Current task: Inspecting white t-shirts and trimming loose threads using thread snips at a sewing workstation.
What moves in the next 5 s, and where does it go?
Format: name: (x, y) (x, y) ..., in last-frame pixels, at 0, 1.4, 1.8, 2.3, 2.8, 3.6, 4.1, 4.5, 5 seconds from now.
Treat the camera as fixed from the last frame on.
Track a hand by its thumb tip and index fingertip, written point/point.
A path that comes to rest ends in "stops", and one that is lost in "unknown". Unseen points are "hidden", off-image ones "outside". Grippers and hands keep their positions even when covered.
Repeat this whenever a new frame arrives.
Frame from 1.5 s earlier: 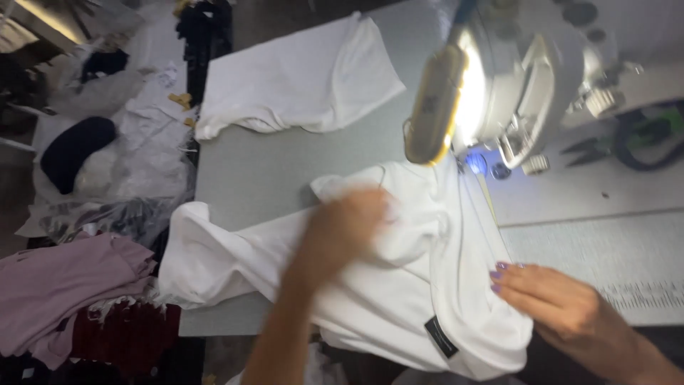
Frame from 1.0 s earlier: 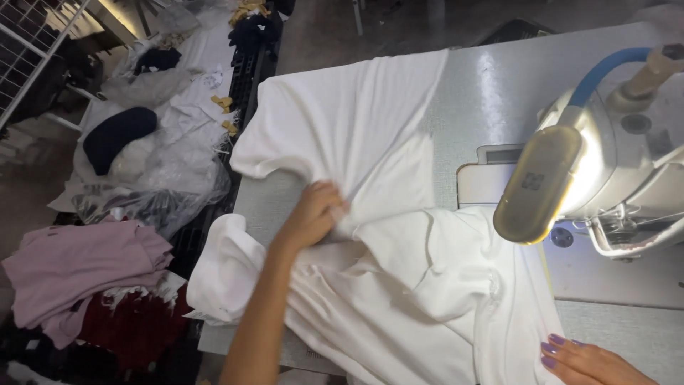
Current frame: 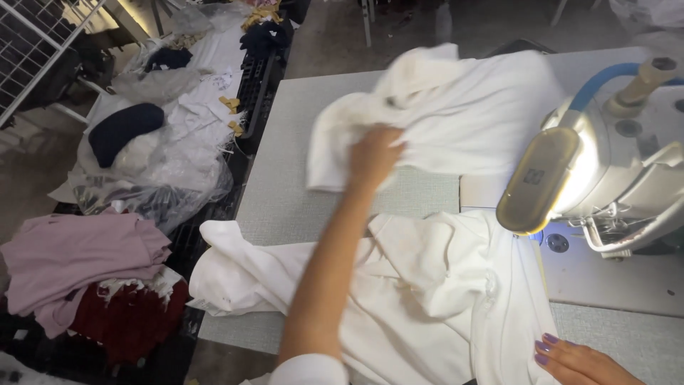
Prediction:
white t-shirt with black label: (406, 294) (404, 308) (397, 303) (394, 298) (403, 303) (405, 293) (415, 293) (426, 292) (453, 299)
plain white t-shirt: (427, 118) (379, 145) (379, 145) (307, 95) (358, 137) (351, 153) stops
left hand: (403, 145)/(401, 132) (352, 289)/(353, 257) (367, 174)/(344, 134) (268, 53)/(253, 44) (370, 70)/(360, 80) (507, 291)/(525, 281) (525, 298)/(534, 275) (525, 302)/(538, 275) (543, 291)/(552, 277)
right hand: outside/(537, 355) (556, 384)/(529, 369) (550, 381)/(526, 365) (546, 377)/(522, 359) (554, 377)/(525, 359) (539, 368)/(519, 363) outside/(540, 375) outside/(549, 378) outside/(566, 377)

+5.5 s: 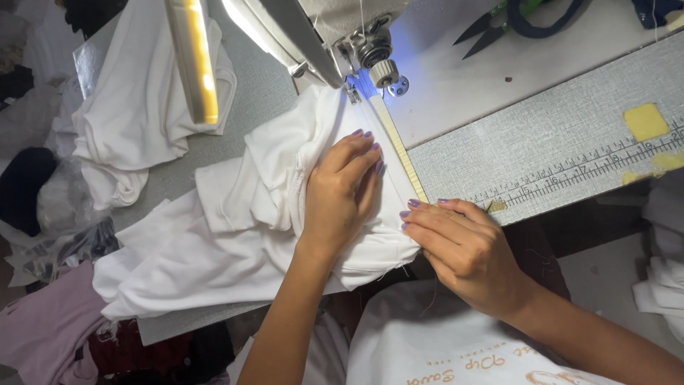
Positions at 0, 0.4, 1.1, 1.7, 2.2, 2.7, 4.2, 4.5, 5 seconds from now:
white t-shirt with black label: (262, 219) (267, 216) (261, 219) (252, 223) (241, 230) (241, 229) (254, 254) (247, 243) (251, 236)
left hand: (376, 164)/(379, 151) (381, 168)/(386, 152) (390, 168)/(385, 153) (391, 176)/(372, 147) (398, 197)/(352, 142) (398, 199)/(348, 139) (431, 342)/(424, 348) (418, 226)/(397, 213) (346, 229)/(327, 245)
right hand: (424, 232)/(400, 232) (427, 232)/(403, 228) (416, 241)/(397, 236) (417, 248)/(401, 241) (386, 189)/(368, 178) (408, 191)/(376, 191) (394, 202)/(372, 203) (419, 233)/(413, 237) (414, 228)/(398, 221)

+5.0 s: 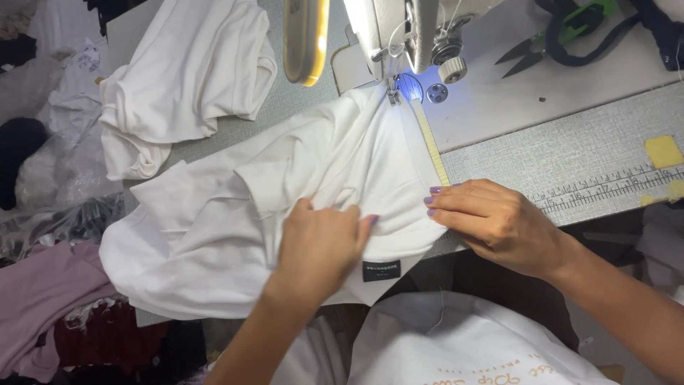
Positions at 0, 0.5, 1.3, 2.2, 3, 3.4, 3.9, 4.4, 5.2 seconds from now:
white t-shirt with black label: (283, 214) (274, 200) (284, 200) (268, 207) (267, 200) (279, 209) (291, 214) (286, 206) (286, 203)
left hand: (375, 218)/(353, 233) (395, 168)/(408, 131) (420, 155)/(415, 143) (418, 177)/(386, 124) (403, 134)/(372, 91) (408, 281)/(411, 278) (424, 176)/(411, 141) (405, 156)/(407, 123) (430, 161)/(412, 126)
right hand: (445, 222)/(431, 213) (422, 221)/(410, 214) (452, 221)/(434, 216) (426, 169)/(413, 168) (424, 133)/(399, 123) (425, 141)/(399, 133) (459, 204)/(431, 196) (441, 199)/(416, 192) (486, 211)/(432, 200)

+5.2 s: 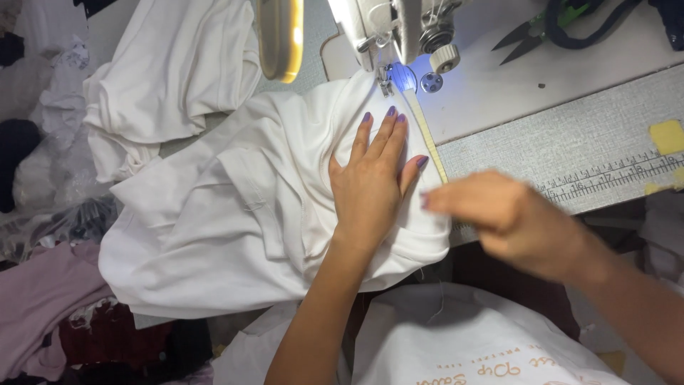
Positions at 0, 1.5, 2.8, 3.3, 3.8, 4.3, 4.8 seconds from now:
white t-shirt with black label: (273, 203) (266, 201) (252, 200) (251, 197) (248, 197) (237, 212) (245, 255)
green-handled thread snips: (547, 24) (547, 24) (547, 24) (547, 24) (547, 24) (548, 27) (439, 161)
left hand: (420, 155)/(400, 120) (416, 140)/(381, 98) (414, 126)/(369, 82) (405, 111)/(364, 72) (406, 112)/(366, 71) (407, 140)/(365, 92) (418, 222)/(357, 168)
right hand: (478, 206)/(421, 197) (423, 136)/(397, 130) unknown

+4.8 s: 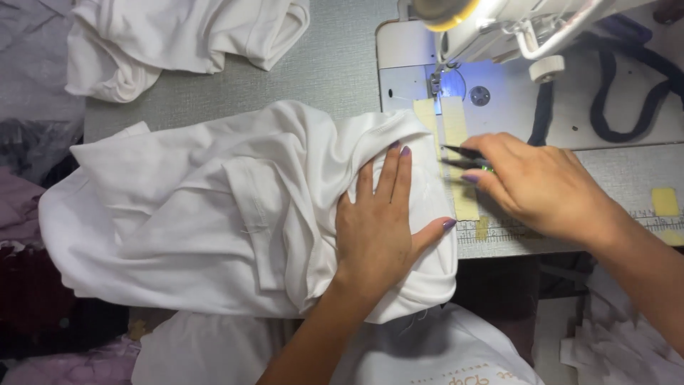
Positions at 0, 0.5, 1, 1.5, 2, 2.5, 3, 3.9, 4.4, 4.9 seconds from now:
white t-shirt with black label: (256, 214) (247, 215) (255, 210) (250, 203) (241, 207) (271, 215) (331, 284) (415, 235) (412, 247) (395, 261)
green-handled thread snips: (486, 164) (469, 168) (489, 166) (455, 164) (436, 164) (589, 119) stops
left hand: (451, 219)/(403, 151) (448, 219)/(400, 150) (417, 184)/(401, 205) (382, 168)/(361, 194) (366, 189)/(364, 175) (385, 225)/(346, 237) (329, 272)/(326, 257) (305, 176)/(315, 187) (320, 195)/(334, 196) (373, 228)/(393, 219)
right hand: (481, 173)/(474, 140) (450, 176)/(464, 176) (469, 176)/(493, 158) (439, 167)/(464, 162) (432, 170)/(452, 166) (495, 155)/(512, 131) (574, 221)/(567, 235) unknown

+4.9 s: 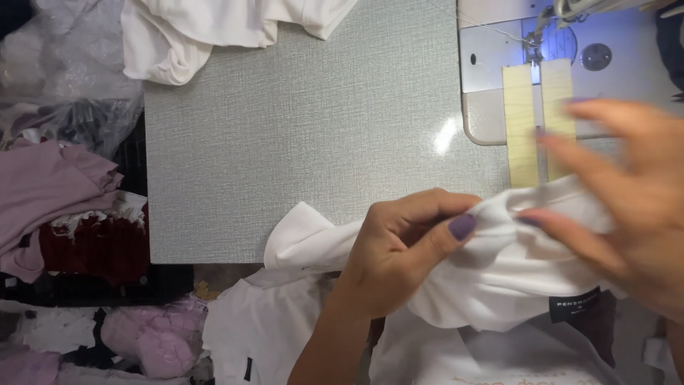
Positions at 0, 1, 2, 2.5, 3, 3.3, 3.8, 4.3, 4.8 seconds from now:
white t-shirt with black label: (492, 262) (518, 232) (544, 178) (542, 188) (543, 189) (535, 195) (536, 201) (562, 213) (538, 212)
green-handled thread snips: outside outside hidden hidden (681, 159) outside outside outside (611, 200)
left hand: (465, 221)/(486, 209) (425, 184)/(421, 166) (470, 138)/(451, 135) (457, 130)/(456, 127) (457, 130)/(449, 125) (466, 149)/(475, 138) (469, 138)/(499, 147) (507, 135)/(540, 151) (503, 144)/(558, 169)
right hand: (542, 203)/(542, 144) (636, 135)/(635, 140) (647, 121)/(641, 91) unknown

